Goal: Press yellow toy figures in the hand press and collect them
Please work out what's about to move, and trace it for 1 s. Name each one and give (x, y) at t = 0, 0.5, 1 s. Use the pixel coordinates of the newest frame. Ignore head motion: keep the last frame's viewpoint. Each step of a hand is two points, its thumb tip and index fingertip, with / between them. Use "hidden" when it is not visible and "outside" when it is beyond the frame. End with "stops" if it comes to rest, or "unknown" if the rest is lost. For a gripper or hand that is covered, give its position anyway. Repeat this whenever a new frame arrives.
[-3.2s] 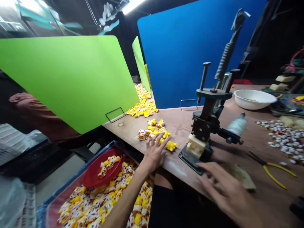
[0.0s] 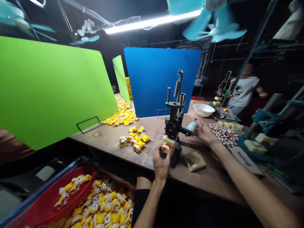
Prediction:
yellow and white toy figure: (166, 148) (172, 159) (139, 152)
left hand: (171, 149)/(165, 146) (167, 158)/(166, 156) (141, 155)/(135, 145)

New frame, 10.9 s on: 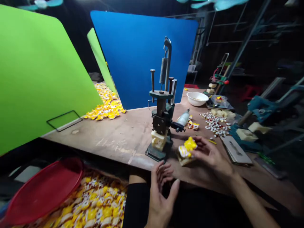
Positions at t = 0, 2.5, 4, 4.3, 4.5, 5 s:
yellow and white toy figure: (188, 148) (122, 135) stops
yellow and white toy figure: hidden (176, 158) hidden (154, 143) (141, 147) (121, 134)
press lever with plastic bottle handle: (183, 118) (183, 118) (170, 138) (184, 117) (181, 119) (181, 119)
left hand: (174, 178)/(163, 163) (146, 151)/(151, 157) unknown
right hand: (189, 148)/(188, 137) (181, 161)/(178, 151) (129, 200)/(150, 190) (195, 81)/(189, 95) unknown

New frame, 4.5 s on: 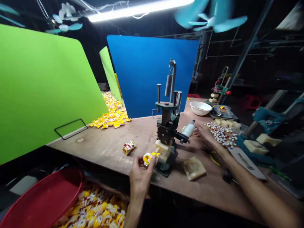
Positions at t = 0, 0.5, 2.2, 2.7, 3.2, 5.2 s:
yellow and white toy figure: (150, 158) (128, 144) (126, 141) (126, 141) hidden hidden
yellow and white toy figure: hidden hidden hidden (145, 159) (127, 149) hidden
yellow and white toy figure: (193, 126) (193, 126) (193, 126) (193, 126) (186, 172) (125, 149)
press lever with plastic bottle handle: (189, 130) (189, 130) (177, 145) (189, 129) stops
left hand: (156, 155)/(147, 156) (125, 144)/(128, 152) unknown

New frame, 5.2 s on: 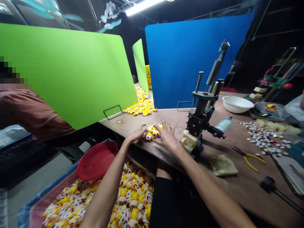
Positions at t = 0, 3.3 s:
left hand: (148, 129)/(147, 125) (203, 155)/(181, 137)

